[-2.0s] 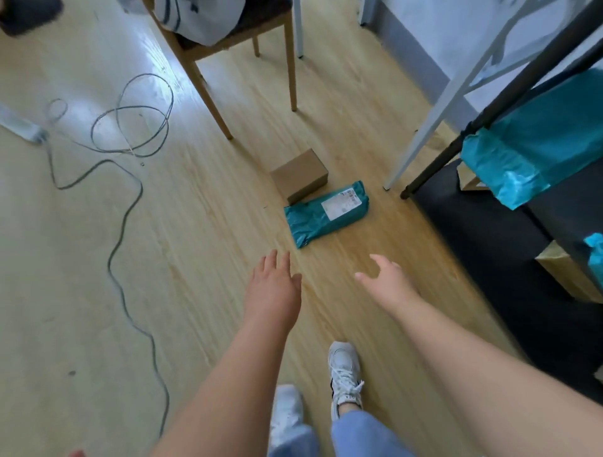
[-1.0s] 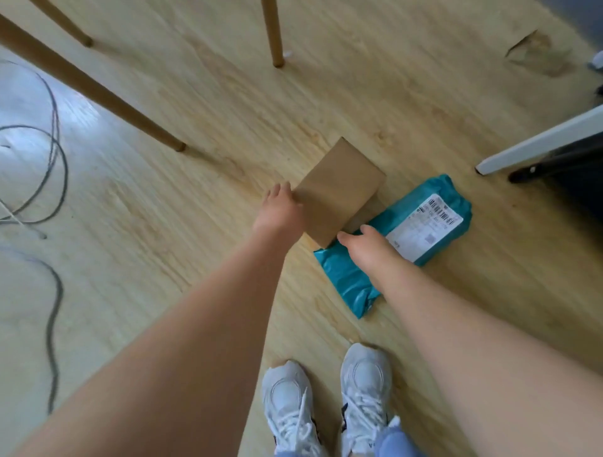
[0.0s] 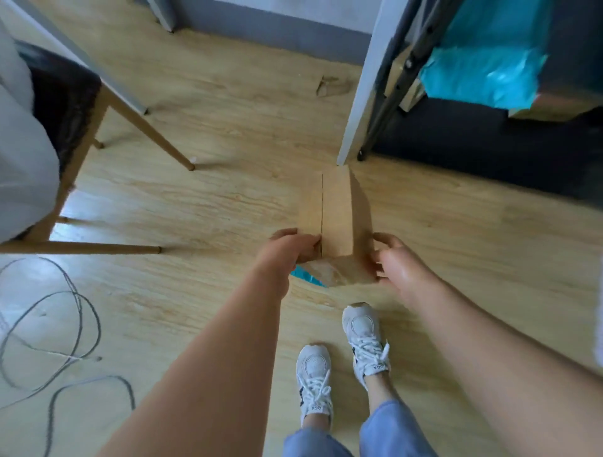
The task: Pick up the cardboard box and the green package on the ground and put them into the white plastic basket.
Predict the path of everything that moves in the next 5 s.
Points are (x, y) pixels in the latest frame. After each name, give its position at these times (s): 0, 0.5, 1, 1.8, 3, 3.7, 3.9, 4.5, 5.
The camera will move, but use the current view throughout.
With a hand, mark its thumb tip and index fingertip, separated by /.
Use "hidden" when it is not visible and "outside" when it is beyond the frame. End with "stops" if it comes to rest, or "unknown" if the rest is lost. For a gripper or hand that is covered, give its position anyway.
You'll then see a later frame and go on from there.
brown cardboard box: (334, 226) (477, 295) outside outside outside outside outside stops
left hand: (318, 240)/(309, 236) (446, 288)/(456, 281) outside outside outside outside outside outside outside
right hand: (370, 255)/(365, 237) (513, 308)/(487, 310) outside outside outside outside outside outside outside

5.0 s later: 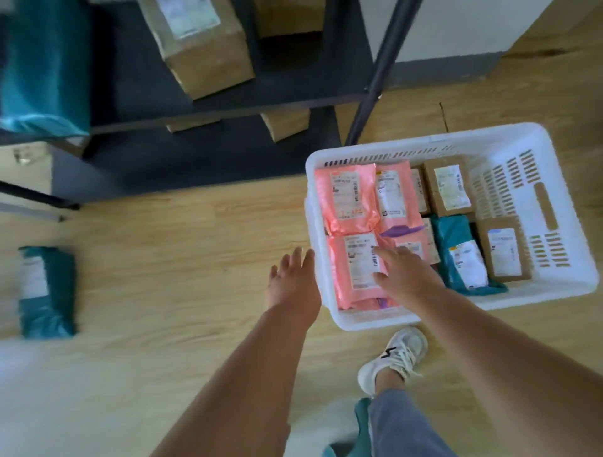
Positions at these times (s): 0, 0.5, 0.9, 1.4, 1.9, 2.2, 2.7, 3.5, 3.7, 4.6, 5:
long green mailer package: (46, 292) (46, 292) (46, 292) (46, 292) (45, 291) (43, 305) (6, 334) (194, 429) (268, 439) (463, 312) (536, 269)
left hand: (306, 280)/(308, 244) (21, 360)/(20, 317) outside outside outside (11, 319)/(20, 317) outside (176, 418)/(167, 425) (252, 431)/(247, 436) (456, 296)/(448, 298) (518, 266)/(483, 263)
right hand: (373, 272)/(372, 242) (101, 325)/(106, 290) outside/(8, 301) outside (29, 319)/(51, 303) (22, 323)/(32, 318) outside outside outside (479, 348)/(482, 340) (569, 292)/(564, 282)

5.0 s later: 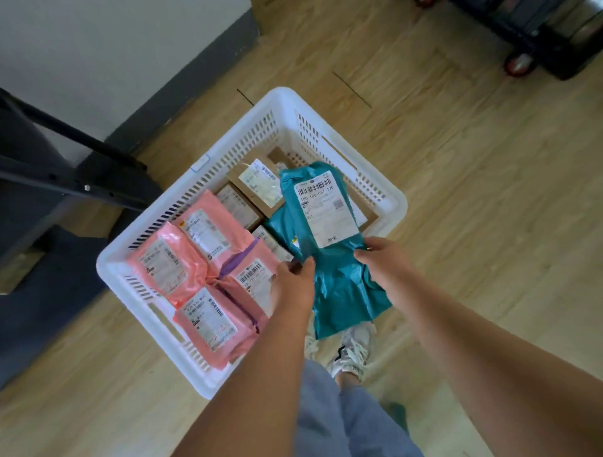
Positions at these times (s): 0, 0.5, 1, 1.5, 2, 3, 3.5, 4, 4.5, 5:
long green mailer package: (332, 243) (329, 182) (304, 152) (293, 147) (293, 152) stops
light pink mailer with handwritten label: (167, 264) (167, 264) (167, 264) (167, 264) (167, 264) (167, 264) (167, 264) (167, 264) (204, 213) (258, 182)
left hand: (308, 256)/(292, 263) (313, 200)/(313, 207) (318, 192)/(316, 202) (305, 181)/(307, 177) (314, 200)/(310, 191) (293, 203)/(283, 181) (221, 263)/(195, 243) (172, 300)/(165, 285) (215, 242)/(214, 235) (248, 247)/(239, 222)
right hand: (359, 253)/(349, 247) (345, 181)/(340, 176) (316, 142)/(313, 145) (323, 159)/(306, 146) (331, 180)/(322, 180) (322, 165)/(305, 166) (261, 200)/(249, 195) (192, 265)/(182, 255) (229, 213)/(220, 209) (278, 196)/(254, 178)

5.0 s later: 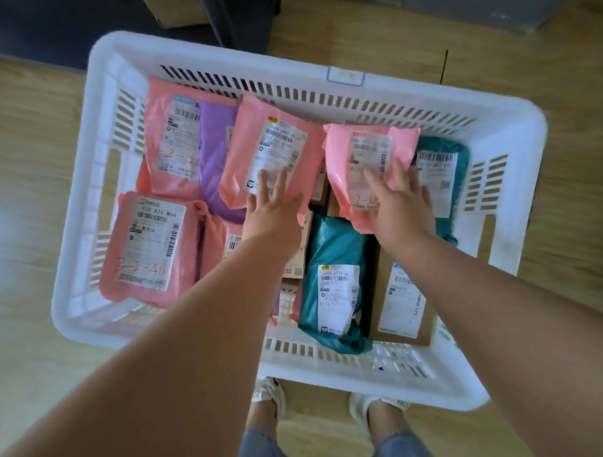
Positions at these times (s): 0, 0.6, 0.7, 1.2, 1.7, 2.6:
salmon pink mailer with handwritten label: (151, 248) (151, 248) (151, 248) (161, 242) (307, 204) (445, 186)
left hand: (278, 222)/(301, 185) (235, 230)/(240, 184) (189, 227)/(178, 195) (124, 276)/(125, 263) (268, 244)/(265, 230) (357, 235)/(386, 209)
right hand: (368, 212)/(371, 164) (348, 221)/(343, 199) (304, 236)/(299, 218) (186, 288)/(177, 273) (304, 238)/(327, 226) (446, 227)/(440, 172)

